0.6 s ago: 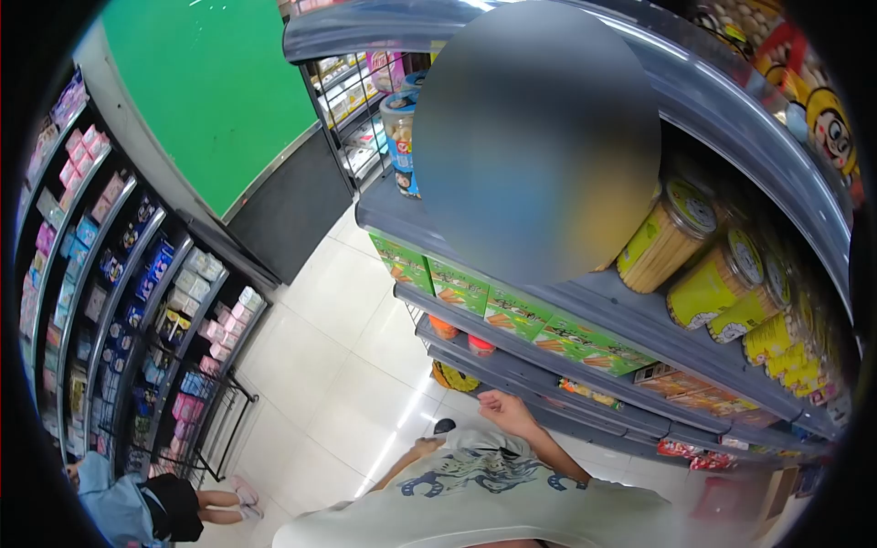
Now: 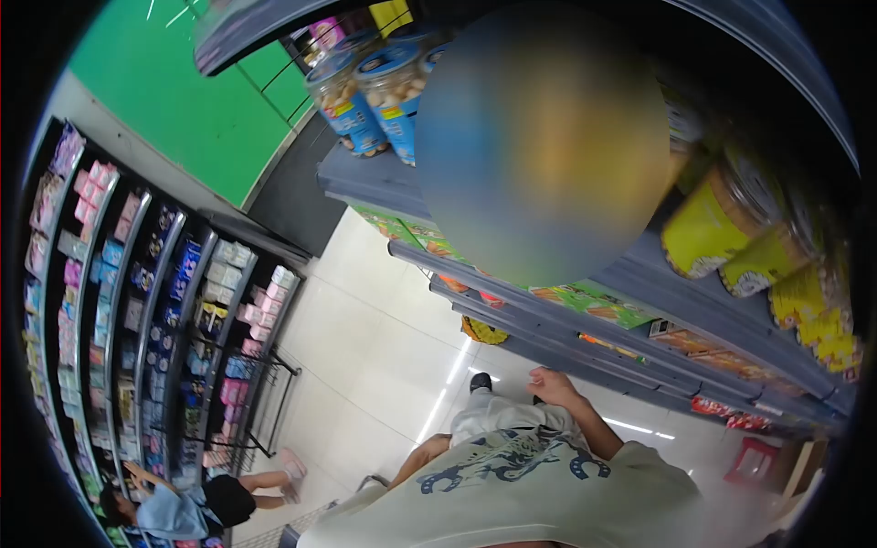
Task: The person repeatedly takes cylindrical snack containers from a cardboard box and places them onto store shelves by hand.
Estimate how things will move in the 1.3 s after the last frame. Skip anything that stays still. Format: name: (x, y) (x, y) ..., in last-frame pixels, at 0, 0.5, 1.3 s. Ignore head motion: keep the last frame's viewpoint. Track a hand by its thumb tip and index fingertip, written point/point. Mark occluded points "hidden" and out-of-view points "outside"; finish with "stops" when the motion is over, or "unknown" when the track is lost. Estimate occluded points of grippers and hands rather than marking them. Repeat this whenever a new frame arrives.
left hand: (460, 442)/(461, 441) (516, 437)/(512, 428) (456, 502)/(452, 497)
right hand: (529, 387)/(533, 373) (553, 402)/(551, 389) (481, 428)/(479, 415)

